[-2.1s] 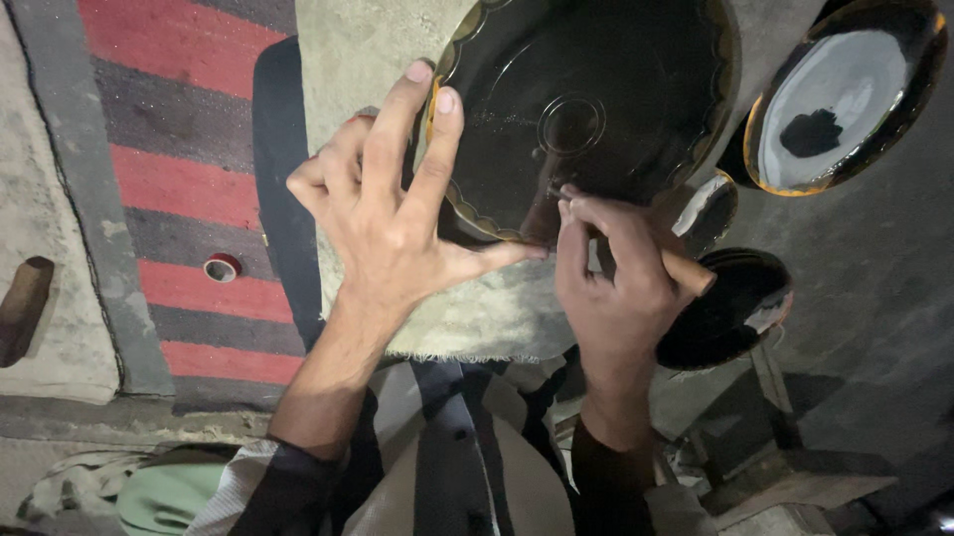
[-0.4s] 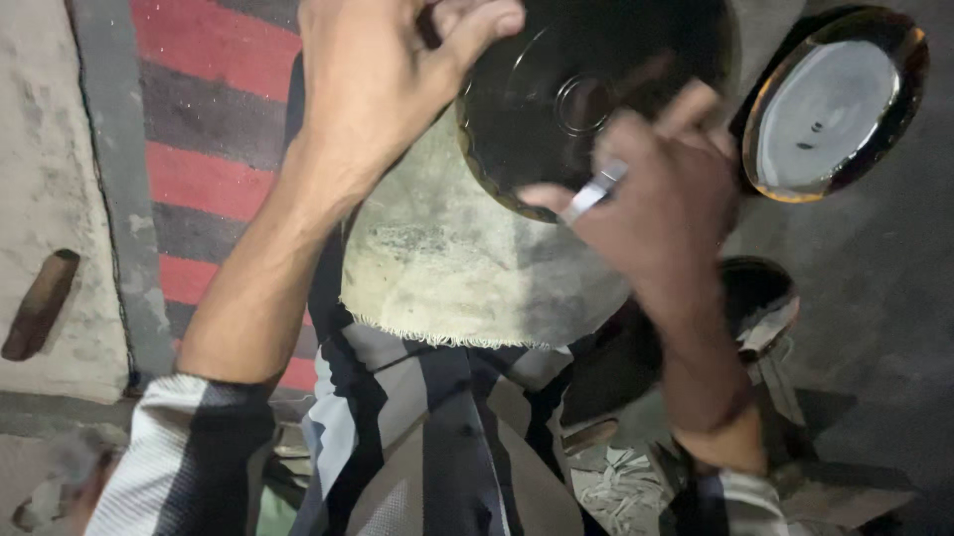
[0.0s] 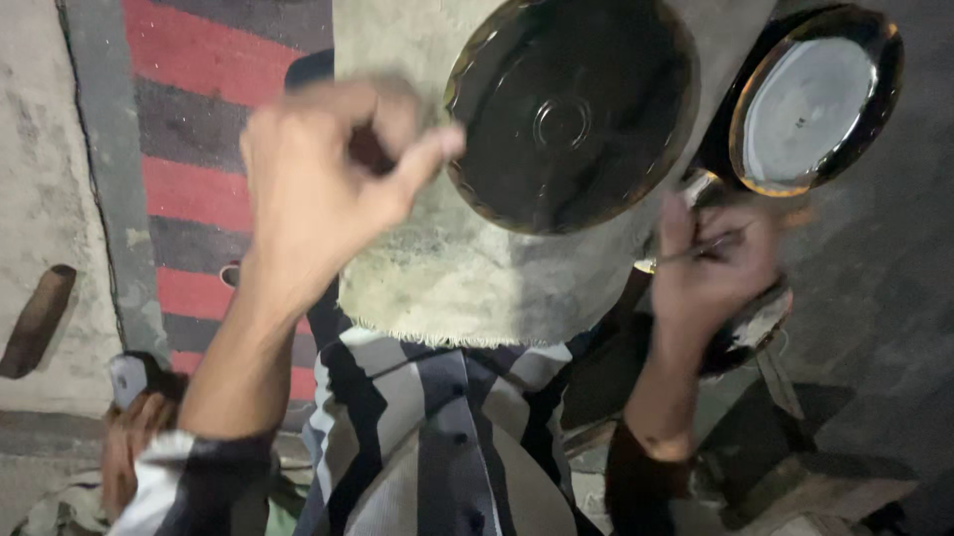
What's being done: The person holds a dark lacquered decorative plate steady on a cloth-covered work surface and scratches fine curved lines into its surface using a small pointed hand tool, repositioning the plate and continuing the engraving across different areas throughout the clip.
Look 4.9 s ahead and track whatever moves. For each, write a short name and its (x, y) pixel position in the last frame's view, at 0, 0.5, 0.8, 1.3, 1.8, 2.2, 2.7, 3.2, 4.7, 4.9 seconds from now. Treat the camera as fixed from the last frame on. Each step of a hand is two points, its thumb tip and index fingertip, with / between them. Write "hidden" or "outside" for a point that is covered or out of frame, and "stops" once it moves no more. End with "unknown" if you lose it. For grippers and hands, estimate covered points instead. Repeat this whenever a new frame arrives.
round black lacquered plate with yellow scalloped rim: (571, 110) (569, 108) (567, 106) (584, 75) (579, 66) stops
wooden-handled engraving tool: (738, 237) (756, 175) (768, 162) (779, 153) (650, 191) (641, 195) (642, 192) (642, 197) (638, 212) (636, 213)
left hand: (460, 132)/(418, 122) (473, 222)/(421, 92) (517, 240)/(464, 60) (554, 227)/(494, 16) (559, 213)/(474, 62) (559, 209)/(478, 66) (558, 210)/(477, 66) (556, 214)/(475, 69) (554, 209)/(482, 63) (554, 210)/(484, 61)
right hand: (661, 190)/(697, 224) (686, 132)/(728, 159) (684, 118)/(725, 149) (688, 122)/(765, 131) (583, 165)/(602, 161) (586, 155)/(594, 162) (585, 151)/(594, 162) (577, 166)/(581, 172) (574, 189)/(573, 186) (571, 193)/(571, 187)

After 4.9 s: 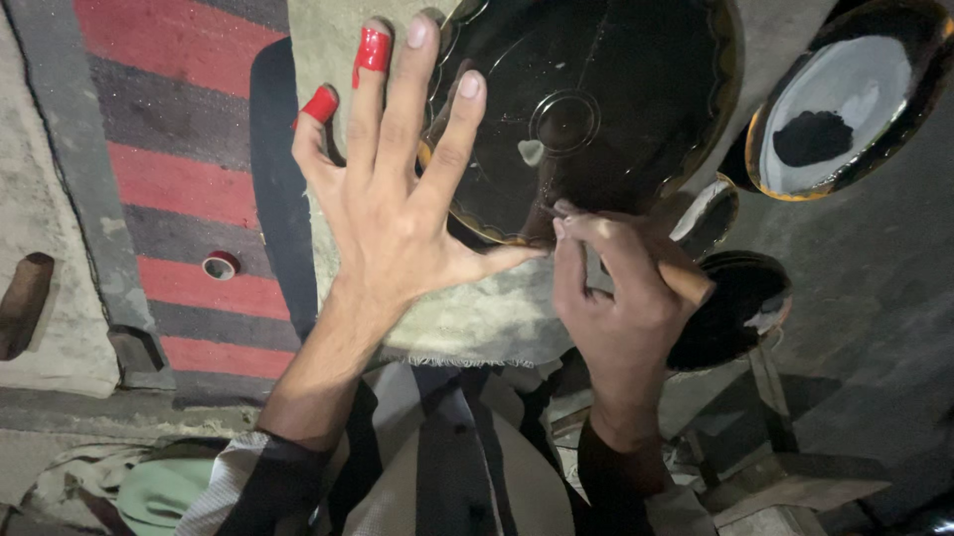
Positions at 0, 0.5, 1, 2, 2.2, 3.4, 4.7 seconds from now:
round black lacquered plate with yellow scalloped rim: (578, 104) (581, 103) (573, 108) (600, 99) (601, 98) (599, 91) (598, 79)
wooden-handled engraving tool: (634, 252) (634, 272) (628, 527) (648, 134) (637, 151) (618, 166) (624, 157)
left hand: (546, 239)/(473, 76) (548, 241)/(473, 78) (474, 234)/(406, 71) (539, 242)/(436, 104) (532, 243)/(440, 115) (541, 225)/(413, 113) (543, 257)/(420, 123)
right hand: (565, 222)/(565, 219) (563, 249)/(563, 251) outside (571, 101)/(596, 90) (562, 103)/(585, 99) (542, 107)/(556, 112) (522, 133)/(527, 139)

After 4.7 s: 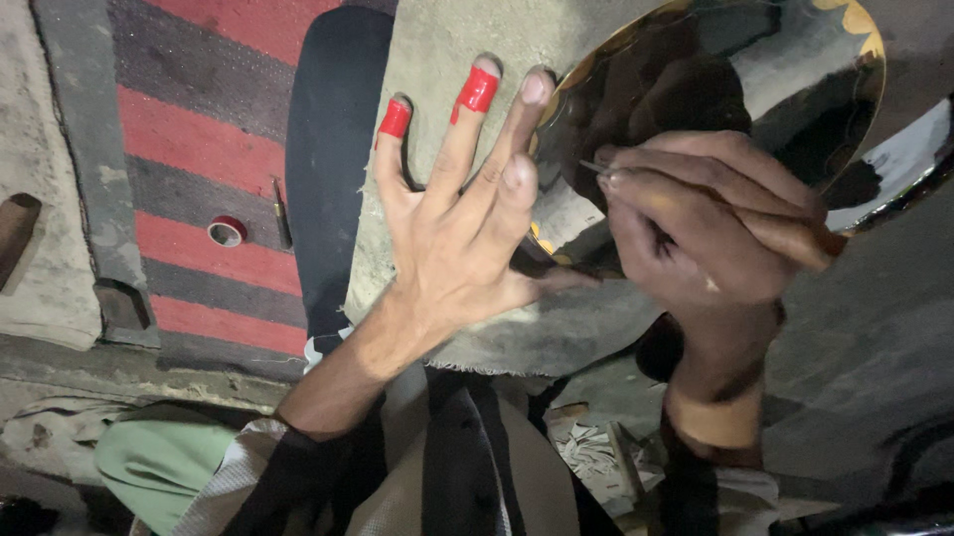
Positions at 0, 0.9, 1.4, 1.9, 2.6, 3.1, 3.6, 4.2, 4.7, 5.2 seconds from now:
round black lacquered plate with yellow scalloped rim: (704, 127) (697, 136) (700, 139) (701, 140) (694, 138) (688, 162) (686, 128) (701, 134) (707, 121) (706, 123)
wooden-handled engraving tool: (715, 211) (700, 217) (700, 208) (706, 219) (696, 244) (877, 184) (759, 193) (709, 199) (707, 203) (711, 208)
left hand: (593, 284)/(519, 150) (565, 273)/(537, 143) (569, 266)/(539, 131) (570, 261)/(547, 113) (558, 243)/(527, 124) (539, 279)/(479, 111) (571, 277)/(528, 103) (597, 254)/(539, 100) (595, 268)/(536, 107) (591, 257)/(544, 126)
right hand: (605, 164)/(617, 176) (606, 173)/(616, 174) (613, 176)/(610, 182) (608, 190)/(613, 196) (606, 218)/(618, 229) (795, 170)/(824, 131) (690, 155)/(719, 155) (644, 127)/(666, 135) (650, 124)/(667, 136) (638, 137)/(653, 142)

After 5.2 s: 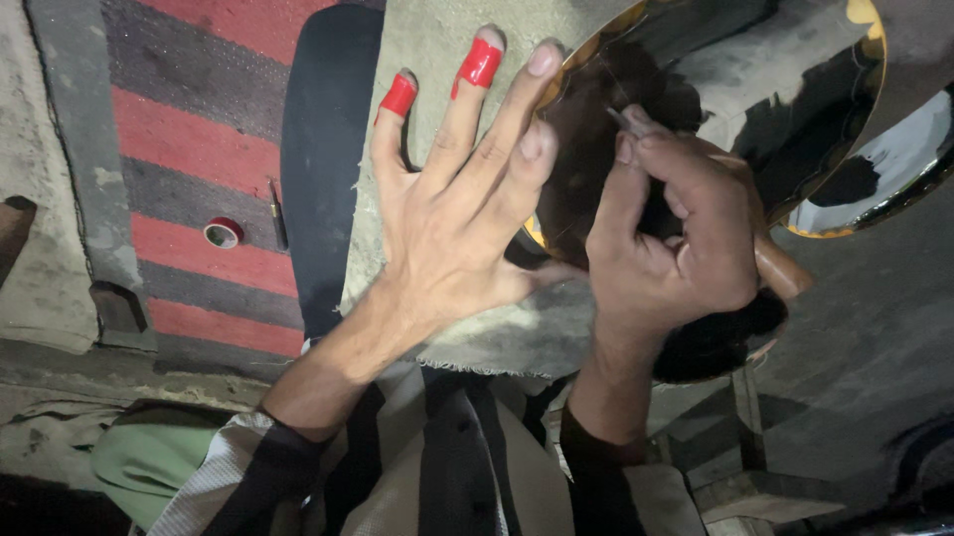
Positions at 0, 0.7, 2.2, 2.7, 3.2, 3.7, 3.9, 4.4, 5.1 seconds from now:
round black lacquered plate with yellow scalloped rim: (704, 116) (704, 111) (690, 135) (692, 132) (689, 134) (693, 138) (694, 142) (692, 144) (676, 138)
wooden-handled engraving tool: (710, 203) (700, 209) (697, 203) (697, 209) (701, 206) (707, 213) (706, 227) (695, 246) (861, 212)
left hand: (589, 255)/(539, 120) (592, 273)/(569, 142) (564, 256)/(538, 94) (560, 254)/(530, 105) (558, 249)/(525, 103) (557, 255)/(527, 110) (559, 255)/(524, 112) (556, 251)/(505, 101) (575, 272)/(507, 121)
right hand: (635, 131)/(650, 136) (626, 144)/(628, 164) (608, 154)/(612, 156) (607, 164)/(611, 168) (607, 173)/(607, 181) (614, 191)/(612, 201) (613, 199)/(617, 212) (603, 204)/(609, 216) (808, 147)/(854, 145)

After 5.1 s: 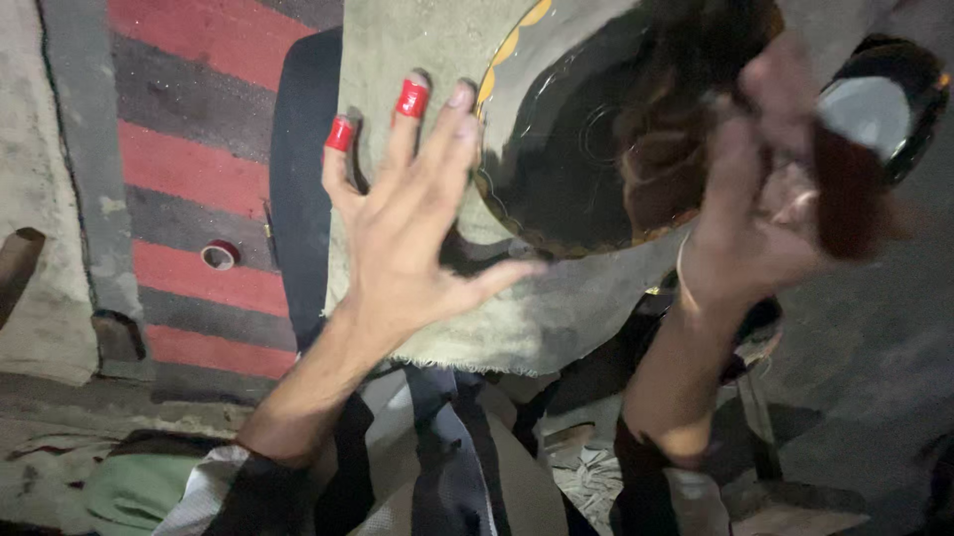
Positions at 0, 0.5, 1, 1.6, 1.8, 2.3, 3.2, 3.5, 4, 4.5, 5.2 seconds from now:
round black lacquered plate with yellow scalloped rim: (623, 116) (624, 112) (630, 103) (633, 100) (634, 100) (633, 96) (636, 98) (638, 103) (636, 114) stops
wooden-handled engraving tool: (805, 171) (757, 231) (649, 167) (650, 165) (653, 166) (651, 169) (657, 158) (658, 160) (649, 183) (651, 172) (665, 198)
left hand: (546, 256)/(463, 106) (542, 251)/(462, 95) (553, 253)/(456, 96) (544, 261)/(464, 95) (546, 263)/(464, 96) (553, 261)/(463, 89) (530, 256)/(442, 117) (517, 246)/(447, 100) (526, 248)/(453, 89) (517, 251)/(453, 92) (511, 251)/(450, 94)
right hand: (749, 118)/(787, 108) (695, 173)/(717, 165) (575, 112)/(590, 116) (575, 114)/(586, 126) (572, 119)/(582, 127) (565, 129)/(577, 136) (546, 164)/(569, 163) (566, 161)/(575, 163) (558, 163)/(571, 176) (560, 178)/(573, 184) (581, 199)/(590, 203)

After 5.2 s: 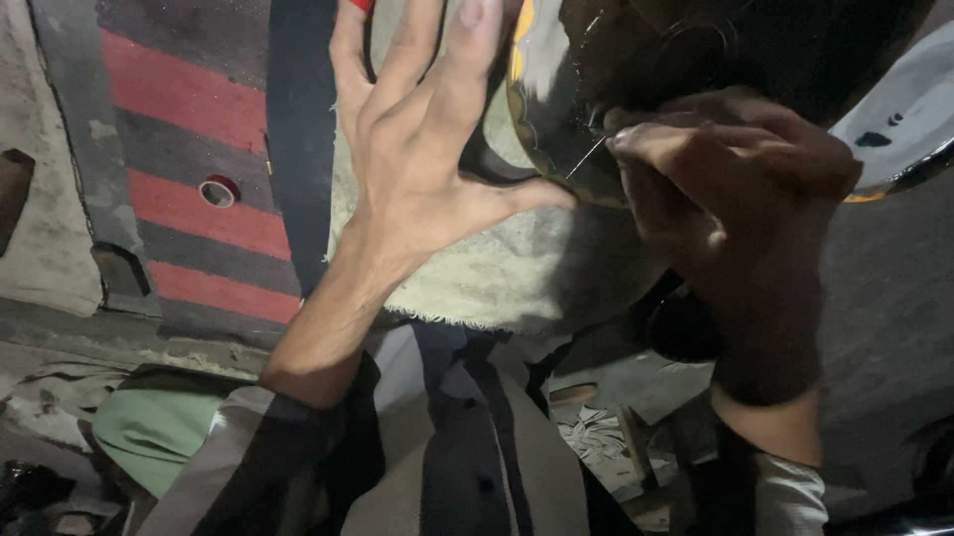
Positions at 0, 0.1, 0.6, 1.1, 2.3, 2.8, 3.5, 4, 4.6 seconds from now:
round black lacquered plate with yellow scalloped rim: (707, 51) (707, 49) (707, 45) (696, 55) (717, 45) (729, 37) (735, 43) (735, 42) (735, 34)
wooden-handled engraving tool: (726, 155) (730, 158) (728, 170) (847, 36) (725, 121) (735, 122) (741, 125) (735, 123) (743, 113)
left hand: (534, 207)/(480, 10) (531, 212)/(476, 15) (538, 209)/(477, 8) (551, 188)/outside (566, 210)/(508, 49) (592, 231)/(508, 58) (573, 238)/(523, 70) (579, 237)/(532, 56) (566, 238)/(499, 82)
right hand: (624, 151)/(634, 157) (626, 160)/(634, 165) (620, 153)/(631, 158) (691, 17)/(727, 7) (638, 78)/(657, 74) (667, 45)/(691, 55) (658, 57)/(674, 61) (643, 63)/(652, 75) (631, 82)/(638, 85)

